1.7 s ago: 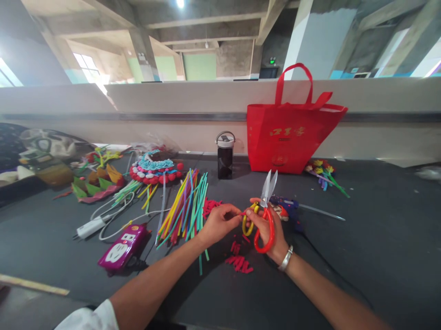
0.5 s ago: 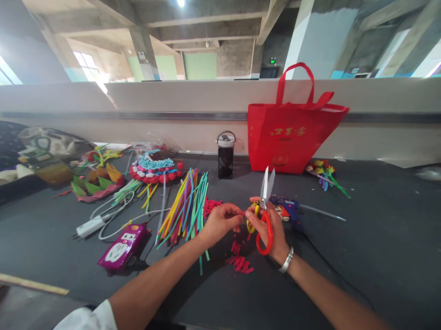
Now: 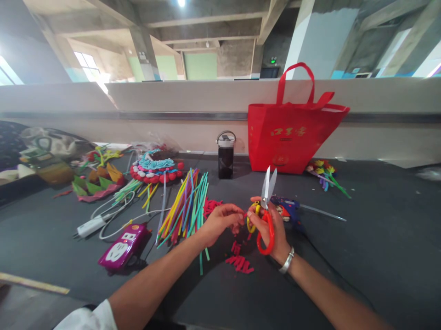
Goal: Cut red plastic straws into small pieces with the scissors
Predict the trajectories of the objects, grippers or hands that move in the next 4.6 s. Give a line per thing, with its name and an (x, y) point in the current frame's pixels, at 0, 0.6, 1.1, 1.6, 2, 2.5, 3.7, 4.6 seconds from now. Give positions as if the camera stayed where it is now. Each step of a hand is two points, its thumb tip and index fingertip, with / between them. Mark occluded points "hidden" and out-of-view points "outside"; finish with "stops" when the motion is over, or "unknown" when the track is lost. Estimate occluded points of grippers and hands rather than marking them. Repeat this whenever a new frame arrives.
scissors with red and yellow handles: (263, 209) (262, 212) (246, 219) (247, 219) (247, 219) (247, 219) (247, 220) (258, 213)
small red straw piece: (245, 214) (237, 207) (230, 197) (229, 198) (230, 199) (230, 198) (233, 199) (243, 217)
left hand: (244, 217)/(244, 217) (238, 211)/(237, 211) (231, 202)/(229, 201) (232, 204)/(230, 203) (232, 203)/(230, 203) (231, 204)/(230, 203) (235, 207)/(233, 205) (242, 222)/(242, 223)
right hand: (249, 214)/(252, 202) (250, 214)/(251, 202) (249, 222)/(241, 203) (249, 222)/(241, 206) (249, 221)/(242, 207) (249, 222)/(242, 207) (249, 222)/(241, 208) (246, 216)/(247, 203)

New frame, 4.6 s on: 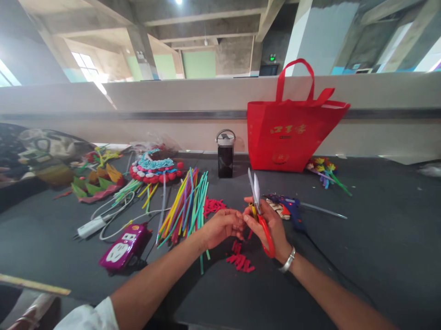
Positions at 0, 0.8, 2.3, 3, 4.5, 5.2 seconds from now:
scissors with red and yellow handles: (258, 212) (260, 211) (246, 217) (247, 217) (252, 214) (263, 210)
small red straw piece: (243, 216) (244, 211) (235, 206) (235, 207) (234, 202) (245, 214)
left hand: (242, 221)/(243, 222) (243, 216)/(242, 216) (234, 206)/(233, 204) (235, 206)/(233, 205) (234, 205)/(233, 207) (243, 217)/(242, 218)

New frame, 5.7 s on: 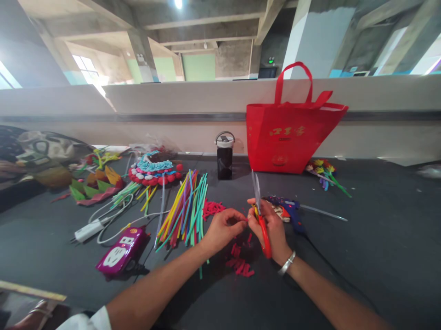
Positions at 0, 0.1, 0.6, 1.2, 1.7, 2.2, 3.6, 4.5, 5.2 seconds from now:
scissors with red and yellow handles: (260, 213) (257, 213) (245, 221) (245, 221) (245, 221) (244, 220) (250, 216) (256, 211) (253, 213)
small red straw piece: (247, 220) (246, 221) (230, 203) (230, 203) (230, 203) (231, 204) (225, 200) hidden hidden
left hand: (248, 224)/(247, 224) (247, 225)/(246, 225) (233, 208)/(232, 210) (234, 209)/(234, 211) (233, 209)/(233, 211) (234, 209)/(234, 210) (227, 204)/(225, 207) (244, 236)/(240, 235) (238, 224)/(238, 225)
right hand: (251, 213)/(249, 204) (250, 214)/(248, 204) (248, 225)/(242, 208) (247, 225)/(240, 209) (247, 225)/(240, 211) (247, 225)/(239, 211) (246, 218)/(244, 209) (250, 213)/(249, 205) (246, 215)/(246, 206)

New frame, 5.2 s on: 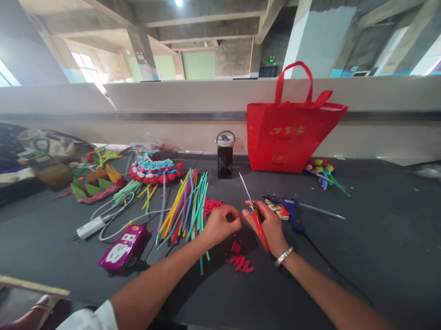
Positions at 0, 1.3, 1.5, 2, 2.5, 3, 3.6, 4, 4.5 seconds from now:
scissors with red and yellow handles: (254, 211) (253, 213) (252, 214) (249, 216) (245, 216) (246, 216) (245, 217) (262, 208) (261, 211)
small red straw piece: (240, 215) (244, 217) (243, 218) (230, 198) (233, 200) (231, 199) (231, 199) (239, 207) (245, 216)
left hand: (239, 222)/(239, 223) (245, 222)/(246, 221) (247, 224)/(244, 224) (232, 203)/(229, 202) (234, 206)/(231, 207) (233, 204)/(230, 205) (233, 204)/(231, 205) (239, 211)/(238, 213) (243, 217)/(242, 217)

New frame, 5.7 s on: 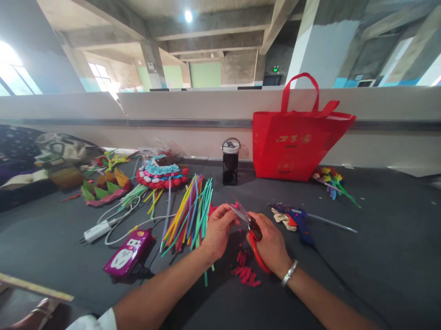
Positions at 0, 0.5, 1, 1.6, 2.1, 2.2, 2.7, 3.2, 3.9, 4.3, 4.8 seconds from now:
scissors with red and yellow handles: (251, 227) (250, 226) (251, 227) (251, 226) (250, 226) (250, 226) (250, 227) (257, 224) (267, 220) (267, 220) (257, 224)
small red straw piece: (237, 205) (238, 205) (237, 204) (239, 206) (238, 206) (239, 206) (239, 207) (240, 211) (250, 226) (250, 226) (235, 206)
left hand: (238, 211)/(236, 213) (239, 212)/(237, 211) (239, 210)/(236, 210) (238, 211)/(237, 211) (238, 211)/(237, 212) (239, 211)/(237, 212) (239, 211)/(237, 212) (241, 215)/(241, 215) (251, 227)/(250, 228) (253, 230)/(251, 232) (237, 210)/(236, 211)
right hand: (253, 232)/(246, 214) (253, 231)/(247, 215) (253, 231)/(246, 217) (254, 231)/(248, 215) (253, 232)/(246, 217) (253, 233)/(246, 217) (253, 232)/(246, 217) (254, 226)/(251, 215) (257, 222)/(256, 211) (255, 223)/(255, 212) (254, 226)/(252, 213)

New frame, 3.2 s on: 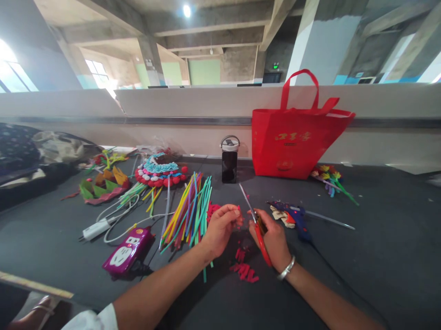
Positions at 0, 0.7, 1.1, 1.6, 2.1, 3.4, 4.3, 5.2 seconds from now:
scissors with red and yellow handles: (256, 222) (266, 217) (265, 217) (255, 222) (250, 224) (252, 225) (260, 216) (258, 215)
small red straw piece: (239, 209) (249, 223) (249, 223) (234, 204) (236, 204) (238, 208) (216, 205) hidden
pile of red straw pieces: (213, 209) (213, 209) (213, 209) (213, 209) (213, 209) (213, 209) (213, 209) (229, 214)
left hand: (240, 212)/(239, 213) (250, 224)/(249, 226) (252, 227)/(250, 229) (236, 208)/(235, 209) (237, 209)/(235, 211) (237, 211)/(237, 212) (216, 207)/(216, 206) (226, 205)/(229, 206)

